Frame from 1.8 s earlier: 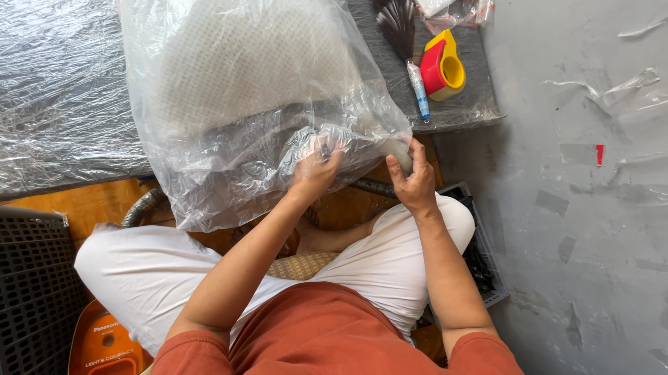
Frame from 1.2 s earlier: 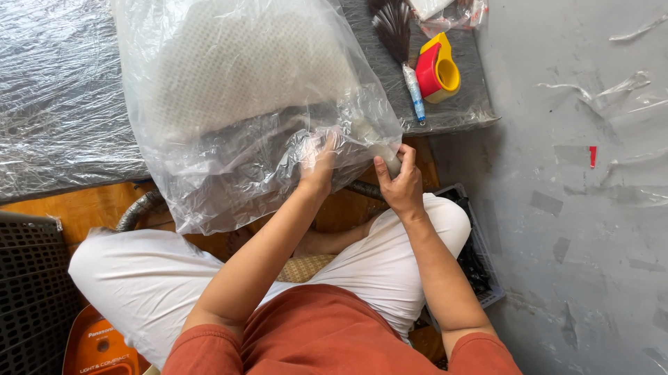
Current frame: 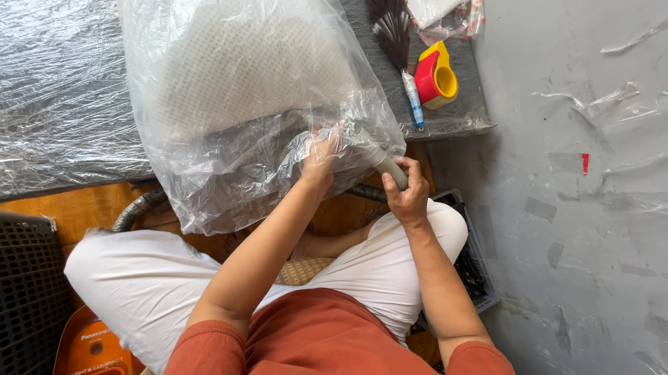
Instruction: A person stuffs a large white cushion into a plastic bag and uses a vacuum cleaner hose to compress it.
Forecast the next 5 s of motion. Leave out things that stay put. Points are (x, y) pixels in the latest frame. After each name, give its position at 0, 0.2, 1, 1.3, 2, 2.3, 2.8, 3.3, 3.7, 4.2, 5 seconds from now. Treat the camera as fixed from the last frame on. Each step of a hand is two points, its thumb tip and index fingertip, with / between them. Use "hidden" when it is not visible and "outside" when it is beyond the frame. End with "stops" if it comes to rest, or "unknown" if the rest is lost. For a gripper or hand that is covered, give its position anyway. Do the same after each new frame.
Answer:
left hand: (339, 132)/(325, 125) (340, 132)/(343, 135) (340, 148)/(343, 135) (344, 141)/(337, 139) (338, 150)/(343, 137) (340, 151)/(345, 131) (347, 125)/(351, 132) (351, 135)/(347, 138) (352, 129)/(354, 134) (355, 148)/(352, 136) (375, 122)/(352, 132)
right hand: (380, 174)/(393, 162) (382, 171)/(393, 160) (381, 167)/(391, 157) (385, 164)/(395, 156) (373, 163)/(389, 157) (371, 166)/(393, 157) (371, 167)/(392, 157) (373, 165)/(392, 158) (367, 168)/(385, 164) stops

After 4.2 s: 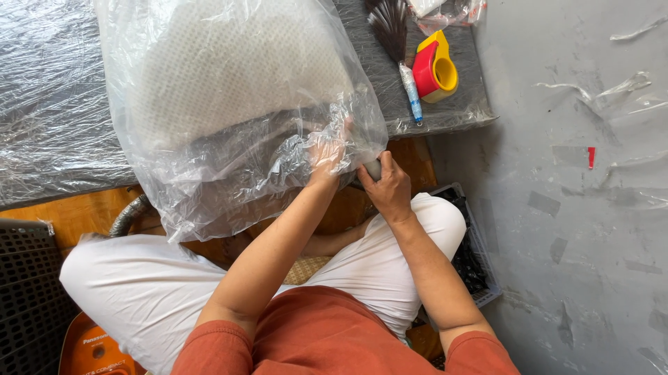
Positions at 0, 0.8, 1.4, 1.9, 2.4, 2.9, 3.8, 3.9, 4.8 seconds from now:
clear plastic bag with white cushion: (240, 106) (238, 105) (241, 109) (243, 107) (241, 107) (236, 107) (238, 101) (238, 99) (238, 89)
grey vacuum cleaner hose: (372, 166) (374, 164) (374, 161) (374, 162) (378, 162) (371, 161) (350, 159) (352, 159) (365, 186)
left hand: (349, 144)/(346, 132) (367, 117)/(345, 128) (343, 146)/(338, 127) (339, 153)/(344, 137) (325, 153)/(321, 135) (349, 132)/(333, 136) (344, 136)/(341, 125) (342, 135)/(338, 128) (331, 117)/(332, 122)
right hand: (356, 166)/(374, 162) (360, 162)/(376, 158) (359, 158)/(379, 155) (361, 164)/(378, 158) (359, 158)/(378, 155) (354, 156)/(372, 150) (333, 154)/(358, 135) (337, 156)/(356, 137) (372, 176)/(359, 182)

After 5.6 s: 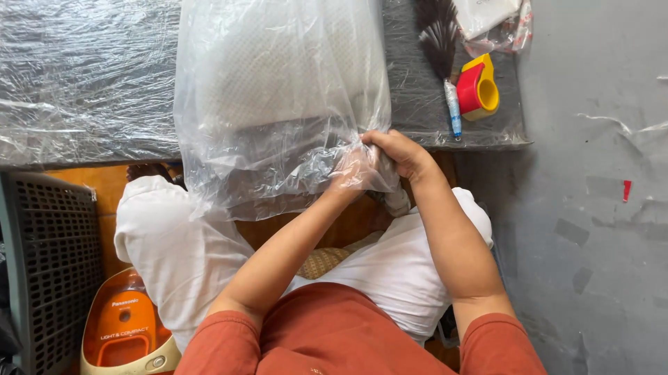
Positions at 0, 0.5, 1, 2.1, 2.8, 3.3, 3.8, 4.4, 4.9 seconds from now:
clear plastic bag with white cushion: (282, 102) (284, 109) (283, 108) (284, 114) (280, 115) (278, 115) stops
grey vacuum cleaner hose: (390, 182) (387, 180) (386, 178) (386, 181) (378, 184) (375, 183) (377, 185) stops
left hand: (375, 151)/(371, 152) (355, 161)/(363, 153) (323, 136)/(339, 138) (336, 169)/(337, 159) (342, 182)/(346, 195) (344, 184)/(351, 200) (342, 188)/(346, 198) (350, 189)/(359, 222) (337, 199)/(339, 168)
right hand: (360, 139)/(364, 141) (363, 134)/(362, 136) (363, 136)/(361, 138) (357, 150)/(360, 138) stops

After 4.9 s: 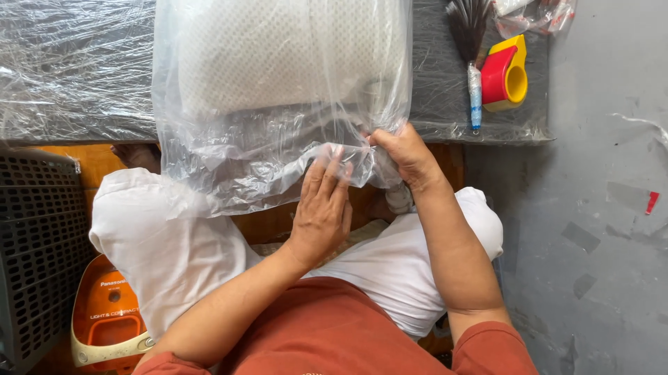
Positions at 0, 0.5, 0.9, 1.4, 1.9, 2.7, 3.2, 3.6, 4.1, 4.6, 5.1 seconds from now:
clear plastic bag with white cushion: (282, 99) (287, 89) (290, 84) (292, 85) (289, 85) (285, 87) (285, 88) (284, 90) (285, 93) (285, 93) (291, 91)
left hand: (345, 194)/(350, 161) (351, 155)/(352, 144) (357, 138)/(353, 123) (360, 136)/(353, 122) (353, 124)/(344, 110) (359, 133)/(352, 122) (353, 127)/(344, 118) (353, 132)/(342, 118) (355, 178)/(346, 150) (344, 170)/(354, 186) (326, 171)/(316, 179)
right hand: (367, 143)/(366, 126) (366, 142)/(366, 128) (366, 137)/(366, 127) (366, 136)/(366, 125) (364, 137)/(364, 123) (357, 139)/(362, 121) (356, 140)/(361, 122) (355, 134)/(361, 122) (360, 141)/(363, 129) (360, 137)/(361, 124) (349, 139)/(361, 118)

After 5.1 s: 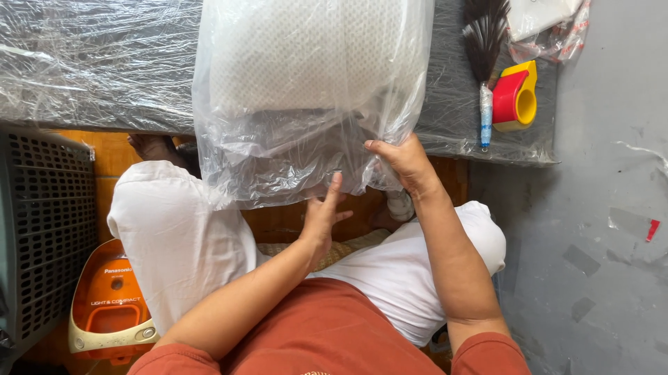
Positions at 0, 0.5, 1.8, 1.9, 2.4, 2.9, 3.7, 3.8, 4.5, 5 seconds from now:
left hand: (339, 178)/(327, 185) (331, 192)/(333, 200) (218, 197)/(229, 200) (217, 192)/(231, 196) (186, 209)/(211, 197) (256, 170)/(261, 160) (207, 105)/(220, 96) (212, 118)/(212, 98) (300, 189)/(241, 142) (262, 149)/(264, 152)

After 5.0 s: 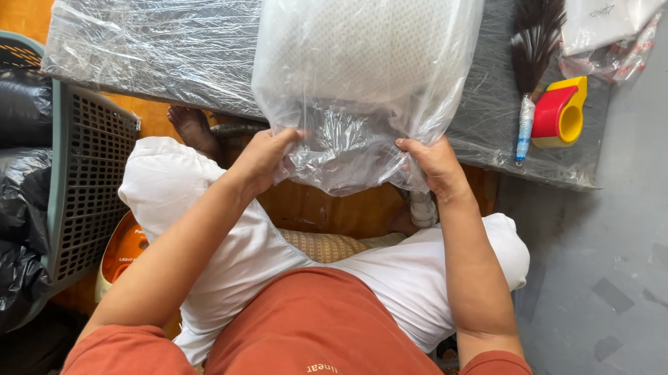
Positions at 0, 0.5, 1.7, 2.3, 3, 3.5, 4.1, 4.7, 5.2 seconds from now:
clear plastic bag with white cushion: (363, 86) (365, 86) (372, 51) (378, 28) (388, 7) (387, 5) (382, 18) (396, 32) (347, 78)
grey vacuum cleaner hose: (420, 199) (419, 202) (398, 204) (391, 202) (385, 202) (381, 206) (390, 207) (389, 210) (380, 216)
left hand: (297, 133)/(298, 137) (312, 117)/(317, 119) (374, 147)/(359, 135) (364, 147)/(368, 141) (352, 145)/(352, 146) (359, 149)/(334, 150) (343, 106)/(327, 112) (345, 114)/(334, 117) (234, 184)/(232, 182)
right hand: (397, 146)/(406, 130) (394, 146)/(404, 131) (377, 131)/(390, 123) (368, 135)/(377, 121) (348, 132)/(370, 112) (349, 131)/(367, 110) (337, 133)/(359, 108) (346, 137)/(368, 120) (359, 143)/(360, 125)

